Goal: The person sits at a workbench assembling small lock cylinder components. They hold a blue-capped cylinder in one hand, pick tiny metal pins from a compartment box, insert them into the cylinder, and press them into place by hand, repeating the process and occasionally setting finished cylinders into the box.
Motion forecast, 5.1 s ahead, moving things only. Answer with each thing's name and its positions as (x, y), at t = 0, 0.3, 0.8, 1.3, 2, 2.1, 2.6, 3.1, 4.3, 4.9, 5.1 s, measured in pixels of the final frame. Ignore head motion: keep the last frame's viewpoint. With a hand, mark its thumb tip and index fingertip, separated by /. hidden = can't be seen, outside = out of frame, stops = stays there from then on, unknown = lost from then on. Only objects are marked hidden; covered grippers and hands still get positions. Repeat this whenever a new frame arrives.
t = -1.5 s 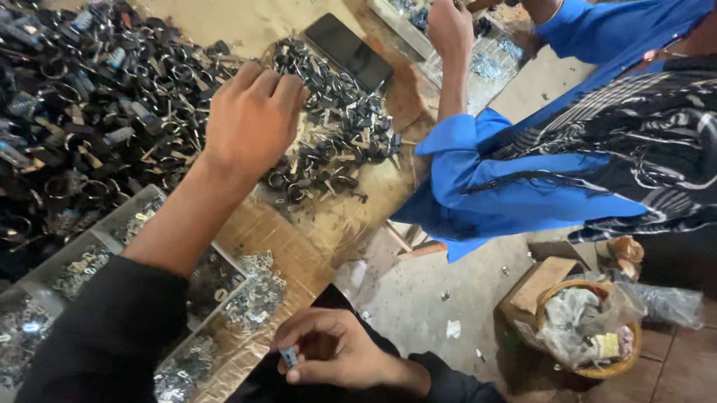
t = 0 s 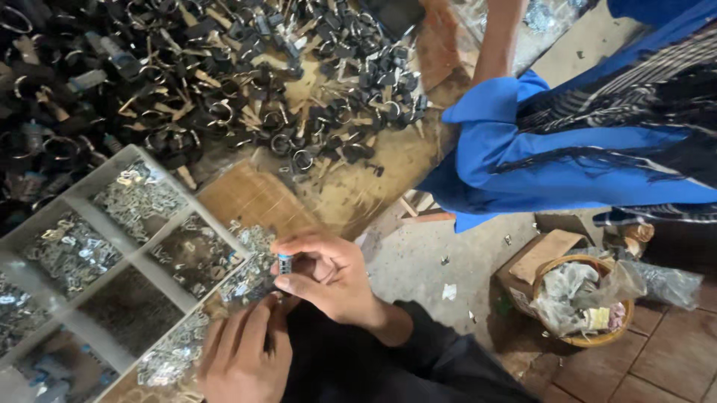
blue-capped lock cylinder: (285, 264) (304, 258) (281, 322) (306, 334) (318, 372) (331, 363) (282, 390) (262, 399) outside (317, 357) (319, 355)
left hand: (268, 304)/(269, 296) (269, 361)/(263, 352) (277, 396)/(267, 375) outside (251, 385)/(243, 374) (257, 373)/(249, 368) outside outside/(139, 398) outside (259, 358)/(250, 354) (273, 348)/(269, 335)
right hand: (286, 280)/(285, 250) (305, 277)/(303, 247) (285, 343)/(278, 311) (311, 355)/(306, 324) (330, 394)/(317, 360) (338, 379)/(329, 352) outside/(273, 369) outside/(262, 382) outside (325, 377)/(314, 344) (324, 374)/(314, 337)

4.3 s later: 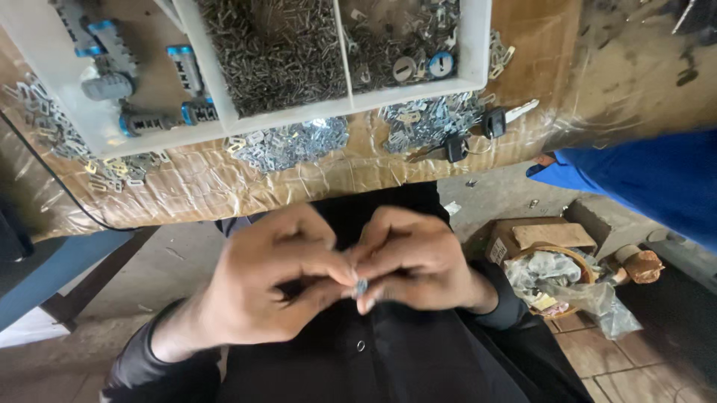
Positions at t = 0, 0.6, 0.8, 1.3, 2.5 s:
blue-capped lock cylinder: (361, 287) (413, 243) (421, 246) (387, 233) (385, 241)
left hand: (353, 284)/(355, 266) (355, 205)/(352, 197) (361, 197)/(370, 183) (321, 230)/(340, 223) (325, 208)/(316, 176)
right hand: (369, 297)/(358, 272) (410, 267)/(418, 228) (415, 266)/(428, 225) (388, 257)/(397, 211) (386, 264)/(396, 221)

